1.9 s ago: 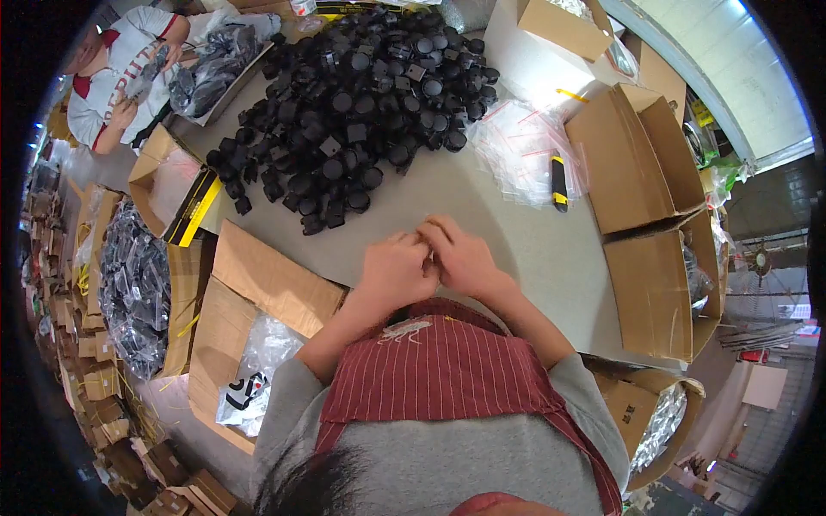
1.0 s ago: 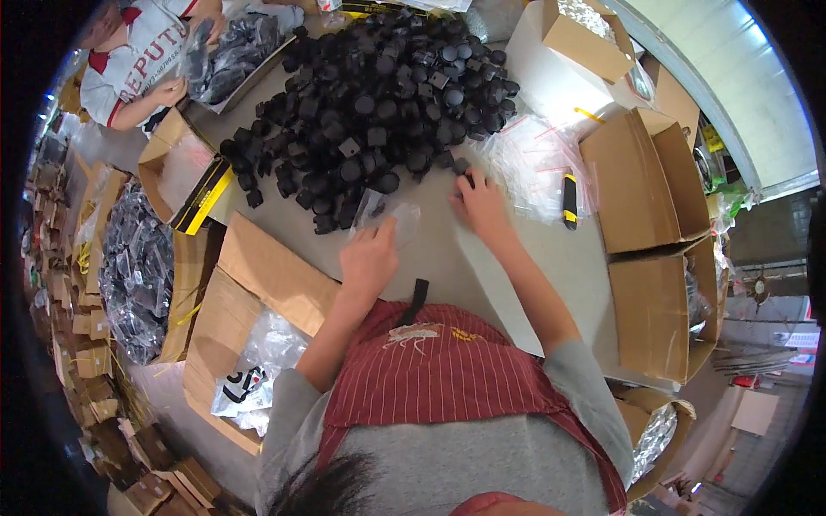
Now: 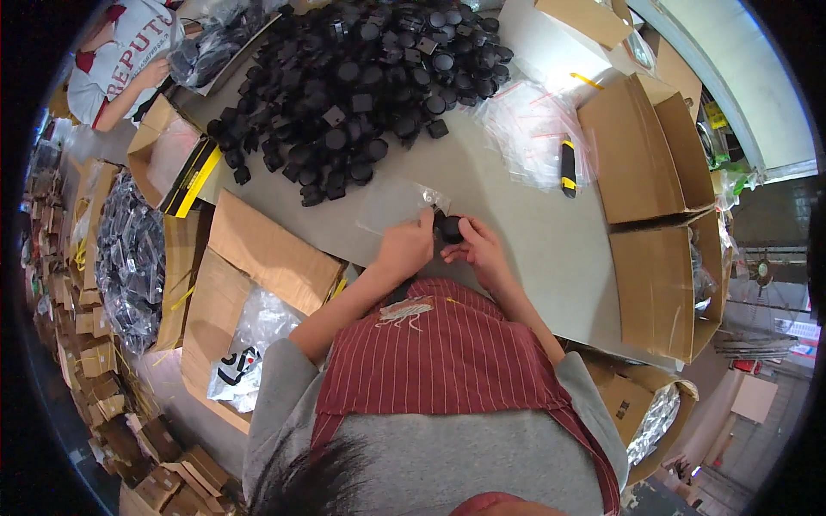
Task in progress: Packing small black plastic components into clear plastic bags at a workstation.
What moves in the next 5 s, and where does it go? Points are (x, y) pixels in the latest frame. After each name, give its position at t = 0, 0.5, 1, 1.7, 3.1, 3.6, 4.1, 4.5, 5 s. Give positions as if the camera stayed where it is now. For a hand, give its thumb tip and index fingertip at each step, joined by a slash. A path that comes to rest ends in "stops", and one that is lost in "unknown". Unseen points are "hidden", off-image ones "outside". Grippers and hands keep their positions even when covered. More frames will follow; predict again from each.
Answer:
clear zip bag: (399, 206) (392, 195) (389, 199) (405, 196) (419, 198) (420, 197) (419, 197) (414, 197) (420, 204)
black plastic clip component: (447, 227) (428, 221) (404, 205) (402, 186) (409, 190) (409, 189) (407, 193) (402, 192) (411, 201)
black plastic clip component: (438, 128) (438, 128) (438, 128) (438, 128) (462, 221) (440, 229) (434, 208) (428, 200) (430, 202)
left hand: (428, 234)/(423, 220) (409, 226)/(417, 206) (419, 235)/(424, 207) (397, 226)/(396, 203) (425, 235)/(416, 229) (427, 232)/(418, 226) (425, 239)/(417, 233) (429, 239)/(422, 232) (426, 249)/(419, 241)
right hand: (462, 222)/(451, 219) (431, 243)/(435, 218) (417, 233)/(421, 221) (430, 183)/(429, 187) (469, 225)/(469, 208) (458, 252)/(448, 235) (443, 240)/(442, 226) (431, 227)/(442, 214) (436, 229)/(443, 210)

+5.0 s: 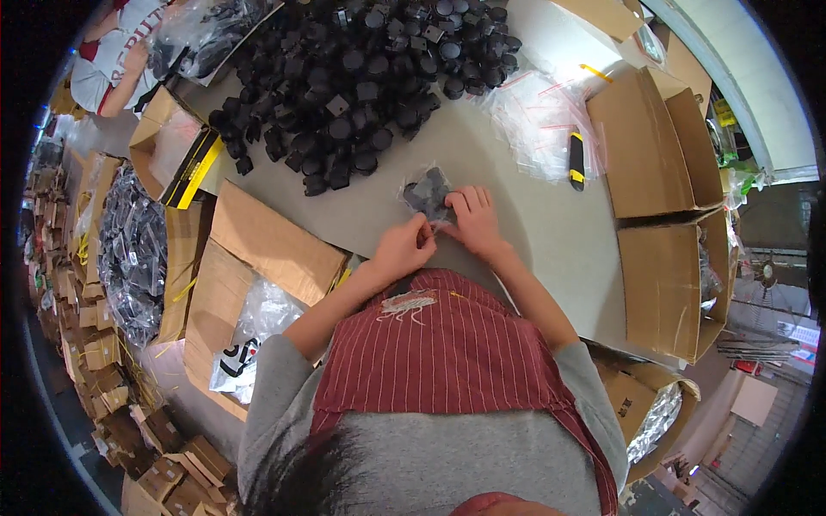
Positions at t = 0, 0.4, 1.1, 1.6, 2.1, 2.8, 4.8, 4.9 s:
clear zip bag: (426, 195) (421, 190) (452, 222) (465, 222) (463, 225) (455, 217) hidden hidden
black plastic clip component: (417, 192) (412, 185) (442, 227) (453, 227) (449, 222) (443, 216) hidden hidden
black plastic clip component: (436, 193) (431, 188) (461, 225) (475, 226) (472, 227) (468, 228) hidden hidden
left hand: (432, 241)/(425, 233) (439, 240)/(434, 233) (423, 208)/(422, 198) (442, 214)/(445, 209) (451, 217)/(456, 210) (436, 190)/(435, 186) (603, 217)/(603, 214) (614, 221)/(614, 218)
right hand: (442, 221)/(450, 202) (445, 212)/(444, 195) (484, 235)/(485, 231) (505, 231)/(506, 218) (474, 223)/(477, 216) (501, 231)/(507, 230) (551, 104)/(548, 93) (563, 98)/(562, 92)

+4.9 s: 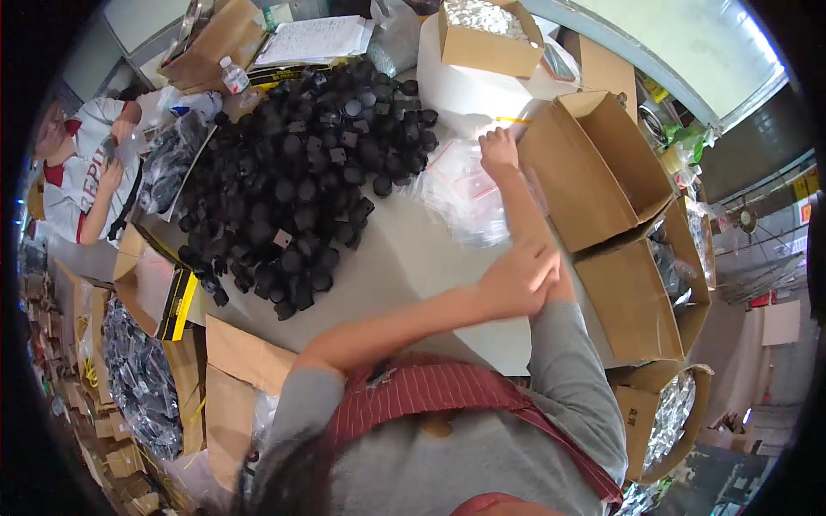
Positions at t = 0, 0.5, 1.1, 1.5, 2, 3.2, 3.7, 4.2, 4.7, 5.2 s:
clear zip bag: hidden (494, 128) (443, 151) (426, 275) (408, 301) (401, 308) (354, 283) (342, 290) (377, 284) (379, 280)
black plastic clip component: hidden hidden hidden hidden hidden hidden hidden (369, 232) (418, 302) (422, 306)
left hand: (551, 273)/(550, 270) (575, 310)/(577, 301) (545, 326)/(550, 319) (414, 261)/(409, 231) (381, 281)/(368, 267) (393, 320)/(387, 318) (345, 310)/(337, 303) (356, 322)/(352, 299) (394, 305)/(395, 297) (404, 293)/(402, 292)
right hand: (486, 151)/(484, 145) (510, 119)/(513, 120) (454, 141)/(448, 144) (435, 279)/(426, 271) (424, 310)/(431, 312) (418, 304)/(403, 289) (386, 283)/(377, 262) (367, 243)/(366, 221) (433, 311)/(422, 293) (431, 322)/(426, 290)

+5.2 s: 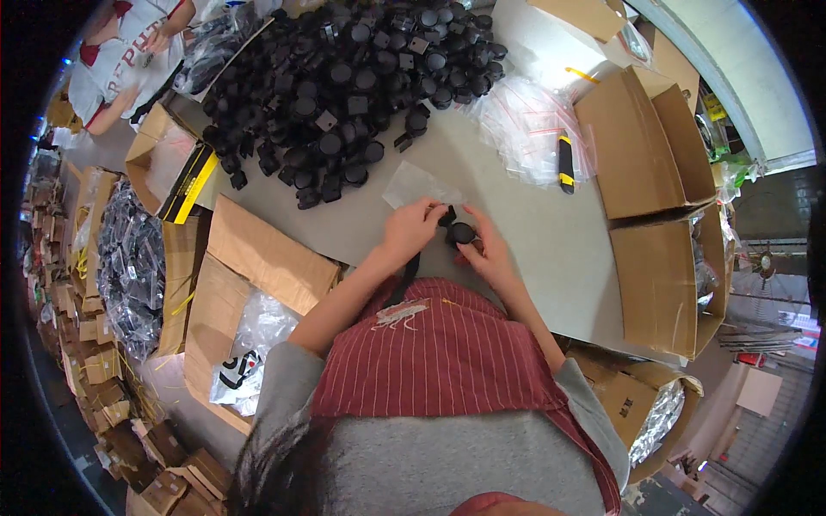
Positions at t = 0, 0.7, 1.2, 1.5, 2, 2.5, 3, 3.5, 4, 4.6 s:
clear zip bag: (417, 190) (409, 192) (402, 184) (402, 179) (395, 184) (385, 190) (406, 164) (420, 166) (405, 179) (417, 167)
black plastic clip component: (457, 227) (446, 217) (435, 206) (431, 203) (420, 195) (406, 199) (413, 196) (422, 182) (405, 185) (409, 177)
left hand: (441, 209)/(437, 209) (427, 223)/(428, 199) (421, 218)/(427, 189) (424, 220)/(430, 188) (419, 215)/(425, 184) (404, 224)/(407, 190) (395, 210)/(391, 202) (411, 206)/(406, 203) (426, 218)/(423, 212) (388, 149)/(376, 155)
right hand: (462, 245)/(465, 212) (449, 231)/(452, 210) (439, 226)/(441, 186) (430, 220)/(440, 182) (430, 213)/(433, 195) (418, 216)/(408, 186) (414, 216)/(426, 192) (424, 196)/(431, 175) (425, 199)/(424, 183) (450, 152)/(451, 145)

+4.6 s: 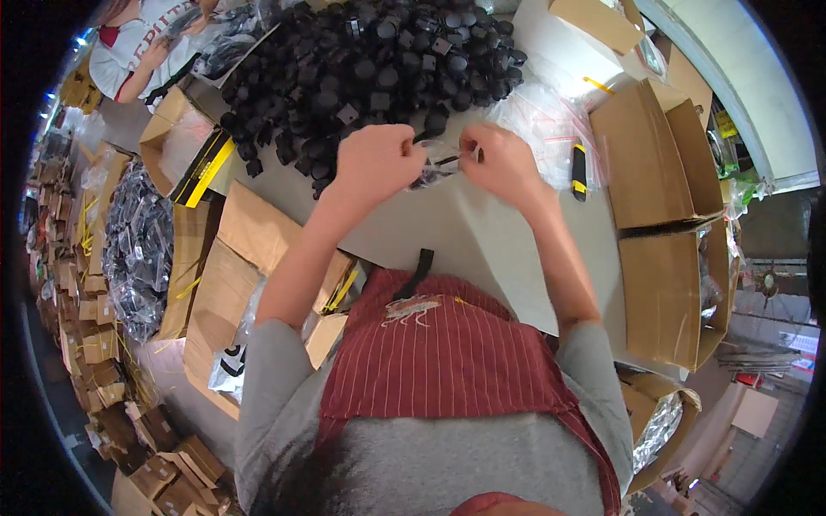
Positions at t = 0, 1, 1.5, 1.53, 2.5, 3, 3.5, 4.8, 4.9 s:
clear zip bag: (436, 165) (437, 200) (437, 196) (437, 196) (442, 197) (446, 201) (453, 215) (433, 209) (430, 207)
black plastic clip component: (429, 174) (429, 188) (428, 188) (429, 188) (432, 191) (434, 195) (441, 203) (418, 187) (414, 186)
black plastic clip component: (434, 125) (454, 141) (498, 187) (498, 189) (470, 230) (466, 213) stops
left hand: (410, 144)/(398, 150) (432, 245)/(427, 239) (438, 233)/(429, 230) (438, 233)/(430, 230) (454, 234)/(446, 230) (456, 245)/(457, 238) (433, 193)/(439, 186) (477, 208)/(476, 204) (475, 210)/(473, 206)
right hand: (469, 152)/(471, 146) (449, 138)/(468, 127) (500, 191)/(511, 165) (499, 195)/(510, 171) (480, 226)/(475, 236) (488, 227)/(476, 224) (488, 223)/(473, 226) (477, 221)/(479, 209) (474, 217)/(475, 208)

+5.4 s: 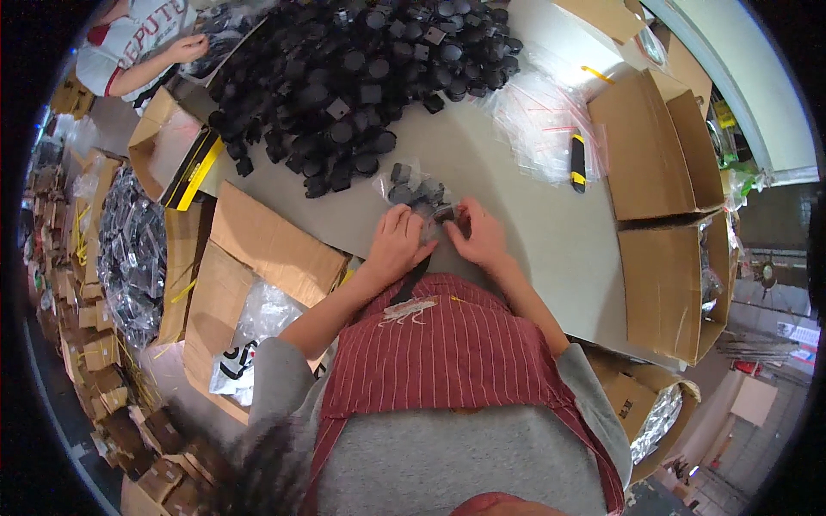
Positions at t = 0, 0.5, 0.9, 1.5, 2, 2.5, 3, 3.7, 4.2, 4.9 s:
clear zip bag: (414, 195) (410, 191) (400, 195) (437, 232) (462, 226) (471, 232) (476, 246) (548, 198) (702, 248) hidden
black plastic clip component: (400, 187) (396, 184) (393, 195) (430, 237) (466, 240) hidden hidden (540, 191) (691, 240) hidden
black plastic clip component: (435, 200) (428, 200) (416, 194) (444, 229) (460, 218) (473, 228) (506, 221) (555, 210) (709, 258) hidden
left hand: (431, 236)/(420, 224) (418, 231)/(407, 222) (426, 248)/(426, 239) (406, 209)/(395, 210) (430, 227)/(432, 215) (455, 228)/(460, 219) (467, 232)/(471, 228) (524, 155)/(525, 153) (605, 116)/(604, 112) (554, 65)/(556, 70)
right hand: (450, 223)/(459, 206) (435, 225)/(440, 205) (429, 220)/(431, 200) (457, 217)/(457, 211) (487, 232)/(491, 223) (489, 240)/(494, 231) (487, 241)/(491, 230) (573, 232)/(583, 223) (732, 268)/(735, 269) (612, 191)/(616, 180)

